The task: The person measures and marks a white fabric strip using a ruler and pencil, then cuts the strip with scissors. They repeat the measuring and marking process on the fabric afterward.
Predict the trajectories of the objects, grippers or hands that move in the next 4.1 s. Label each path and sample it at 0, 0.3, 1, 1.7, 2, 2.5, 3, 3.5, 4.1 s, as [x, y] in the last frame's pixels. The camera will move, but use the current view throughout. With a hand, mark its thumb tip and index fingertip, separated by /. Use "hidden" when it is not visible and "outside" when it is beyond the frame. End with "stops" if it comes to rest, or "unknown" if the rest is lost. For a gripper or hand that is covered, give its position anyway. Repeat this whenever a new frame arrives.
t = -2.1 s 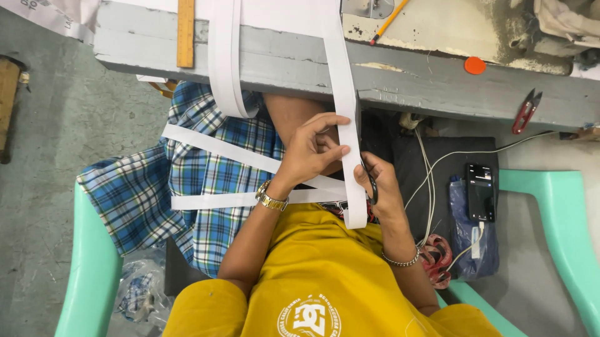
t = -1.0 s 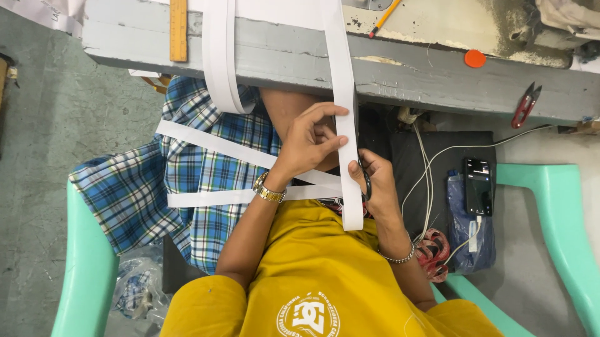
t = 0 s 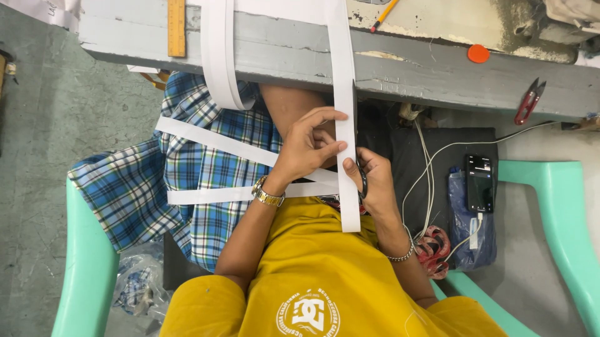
white fabric strip: [345, 131] [346, 131] [347, 137] [345, 138] [347, 140] [352, 144] stops
black scissors: [359, 159] [359, 154] [359, 156] [358, 154] [358, 153] [365, 156] [362, 154] [361, 153] [362, 145]
left hand: [344, 144]/[345, 117] [341, 127]/[344, 101] [345, 143]/[347, 116] [342, 138]/[344, 113] [344, 132]/[346, 105] [349, 148]/[351, 118] [348, 149]/[350, 119] [347, 146]/[349, 119] [347, 141]/[347, 111]

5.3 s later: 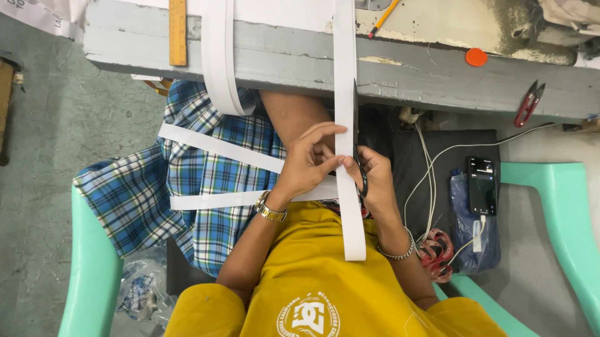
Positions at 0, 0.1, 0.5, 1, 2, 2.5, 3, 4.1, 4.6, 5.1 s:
white fabric strip: [345, 164] [345, 164] [348, 164] [352, 172] [349, 175] [348, 179] [347, 179] [348, 186] stops
left hand: [342, 157]/[344, 128] [344, 158]/[345, 129] [344, 134]/[347, 109] [348, 147]/[350, 118] [345, 138]/[348, 113] [345, 151]/[347, 120] [345, 152]/[346, 121] [346, 144]/[350, 117] [347, 151]/[349, 123] [346, 143]/[349, 123]

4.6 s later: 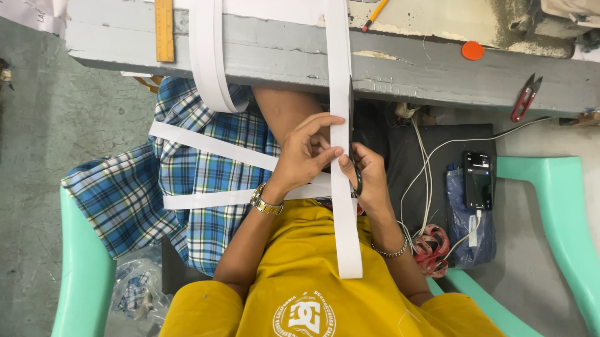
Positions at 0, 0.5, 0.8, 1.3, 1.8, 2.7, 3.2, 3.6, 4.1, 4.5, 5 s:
white fabric strip: [341, 187] [341, 189] [342, 191] [342, 198] [341, 197] [341, 206] [341, 206] [341, 209] [339, 212] [338, 213] [333, 213]
left hand: [340, 148]/[342, 120] [339, 140]/[342, 120] [342, 143]/[342, 112] [343, 158]/[343, 126] [342, 158]/[343, 127] [337, 154]/[340, 123] [336, 153]/[340, 123] [338, 144]/[341, 112] [339, 157]/[341, 123] stops

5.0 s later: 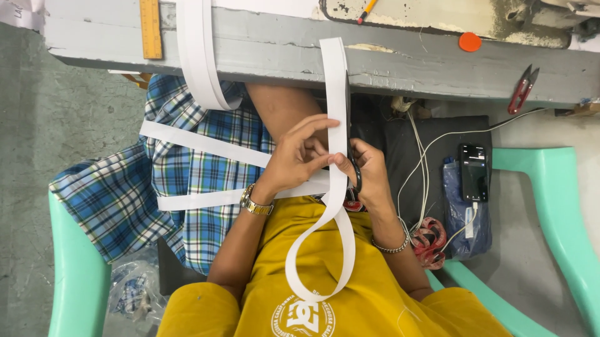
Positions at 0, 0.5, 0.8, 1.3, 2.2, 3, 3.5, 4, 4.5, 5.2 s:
white fabric strip: [331, 212] [330, 213] [325, 208] [328, 211] [329, 212] [330, 217] [328, 217] [298, 207] [249, 209] [223, 214]
left hand: [334, 159]/[338, 123] [333, 164]/[337, 129] [329, 154]/[337, 124] [331, 165]/[336, 132] [332, 172]/[338, 136] [331, 179]/[339, 144] [330, 182]/[337, 147] [326, 157]/[325, 146] [317, 135]/[331, 102] [292, 131]/[329, 103]
right hand: [333, 152]/[336, 152] [335, 151]/[336, 155] [335, 153]/[338, 156] [333, 148]/[333, 151] [335, 147]/[335, 150] [335, 146]/[335, 148] [333, 147]/[334, 150] [336, 149]/[337, 149] [342, 153]/[343, 147] [351, 157]/[349, 146]

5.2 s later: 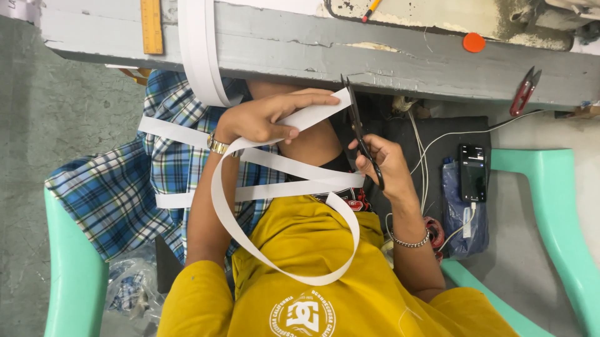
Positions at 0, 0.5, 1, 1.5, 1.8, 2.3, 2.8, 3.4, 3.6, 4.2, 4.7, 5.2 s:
white fabric strip: [225, 213] [227, 210] [225, 209] [219, 181] [223, 191] [228, 203] [200, 214] [202, 220] [205, 221] [201, 226] [247, 205] [247, 205]
black scissors: [360, 139] [361, 136] [361, 136] [463, 78] [475, 64] [478, 78] stops
wooden ruler: [152, 26] [152, 26] [152, 26] [152, 26] [152, 26] [152, 26] [152, 26] [152, 26] [152, 26] [152, 26] [152, 26] outside
left hand: [295, 130]/[333, 103] [294, 127]/[331, 102] [293, 129]/[328, 101] outside unknown
right hand: [354, 158]/[351, 146] [351, 156]/[350, 147] [349, 158]/[353, 147] [446, 90]/[465, 71] [458, 75]/[473, 64] [502, 131]/[505, 125] [437, 226]/[438, 233] [399, 261]/[401, 257] [397, 265]/[397, 258] [396, 250]/[389, 241] [352, 191]/[357, 171] [251, 169]/[241, 143]

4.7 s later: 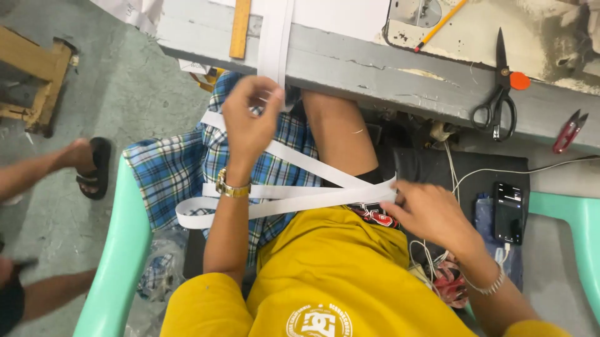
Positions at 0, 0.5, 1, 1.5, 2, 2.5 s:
wooden ruler: [240, 28] [237, 10] [318, 86] [319, 111] [358, 24] [384, 37]
folded white fabric strip: [274, 42] [274, 42] [274, 42] [272, 29] [270, 23] [312, 13]
left hand: [279, 90]/[280, 90] [227, 47]/[210, 46] [307, 151]/[311, 156] [282, 107]/[267, 100] [268, 95]/[259, 88] [310, 94]/[288, 68]
right hand: [384, 205]/[390, 189] [299, 167]/[293, 144] [301, 113]/[296, 121] [307, 116]/[297, 126] [340, 107]/[329, 107] [363, 116]/[362, 114]

